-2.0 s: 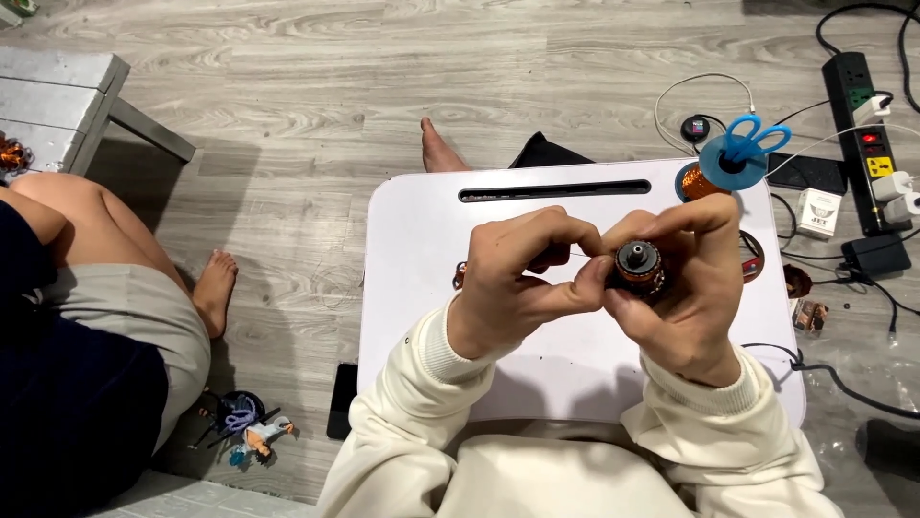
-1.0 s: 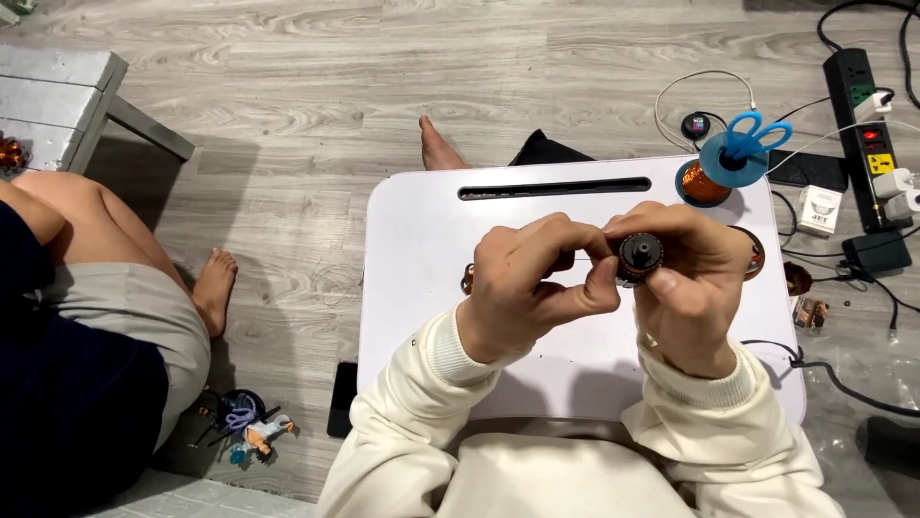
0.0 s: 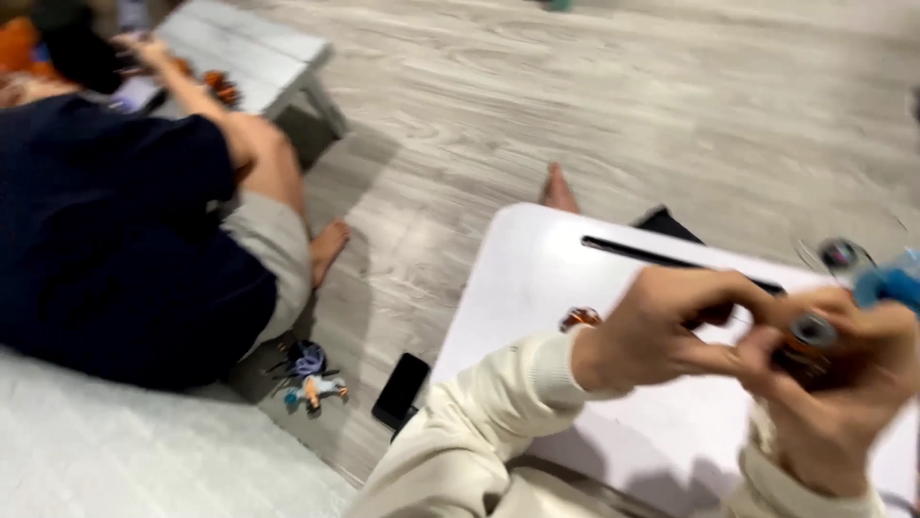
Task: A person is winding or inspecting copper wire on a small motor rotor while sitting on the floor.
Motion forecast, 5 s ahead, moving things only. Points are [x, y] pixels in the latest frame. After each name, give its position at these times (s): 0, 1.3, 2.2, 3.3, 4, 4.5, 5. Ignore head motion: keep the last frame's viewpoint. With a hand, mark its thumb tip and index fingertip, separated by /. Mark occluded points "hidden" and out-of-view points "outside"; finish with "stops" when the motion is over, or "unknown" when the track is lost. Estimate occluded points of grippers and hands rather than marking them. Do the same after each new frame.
small motor rotor with copper windings: [806, 342] [803, 320] [785, 337] [786, 346] [774, 329] [775, 344] [782, 348]
left hand: [768, 356]/[768, 320] [764, 337]/[761, 315] [758, 320]/[748, 316] [765, 332]/[757, 327] [759, 321]/[751, 321] [764, 325]/[749, 321] [769, 334]/[758, 328]
right hand: [749, 361]/[839, 324] [774, 355]/[781, 296] [752, 358]/[758, 304] [792, 365]/[762, 314] [774, 338]/[765, 302] [793, 346]/[777, 331] [810, 357]/[773, 334]

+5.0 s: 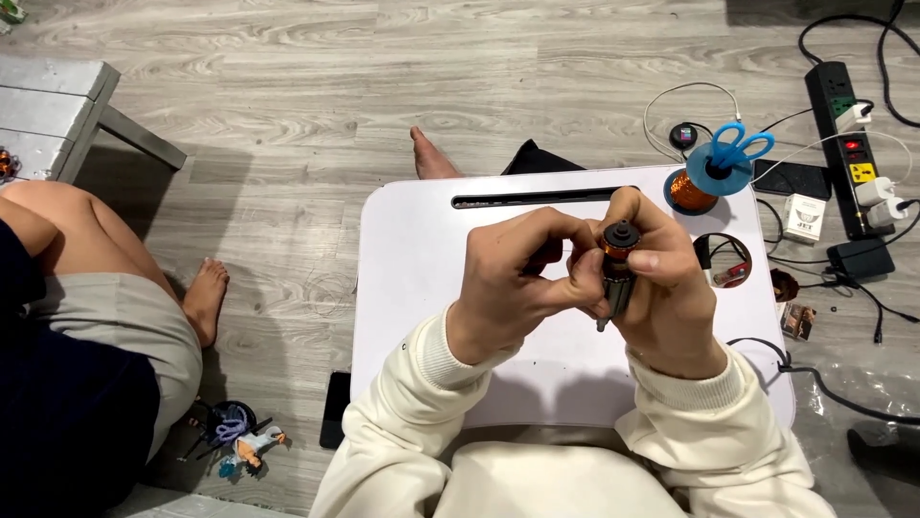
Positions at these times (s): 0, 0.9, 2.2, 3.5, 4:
small motor rotor with copper windings: [618, 260] [628, 277] [619, 261] stops
left hand: [604, 251]/[591, 250] [613, 273]/[598, 277] [607, 261]/[588, 263] stops
right hand: [641, 261]/[611, 247] [631, 289]/[609, 267] [625, 277]/[585, 241] [635, 285]/[590, 245] [628, 287]/[584, 236]

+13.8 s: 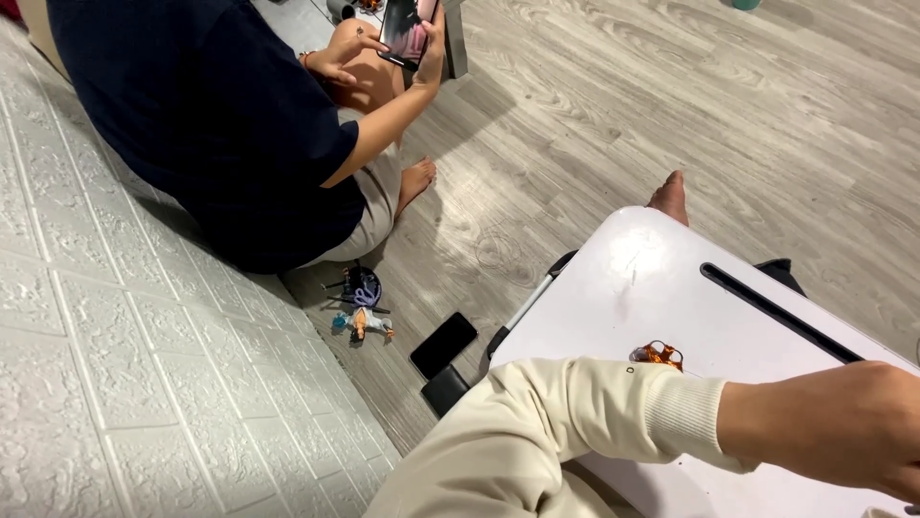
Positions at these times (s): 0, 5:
left hand: outside outside/[912, 458]

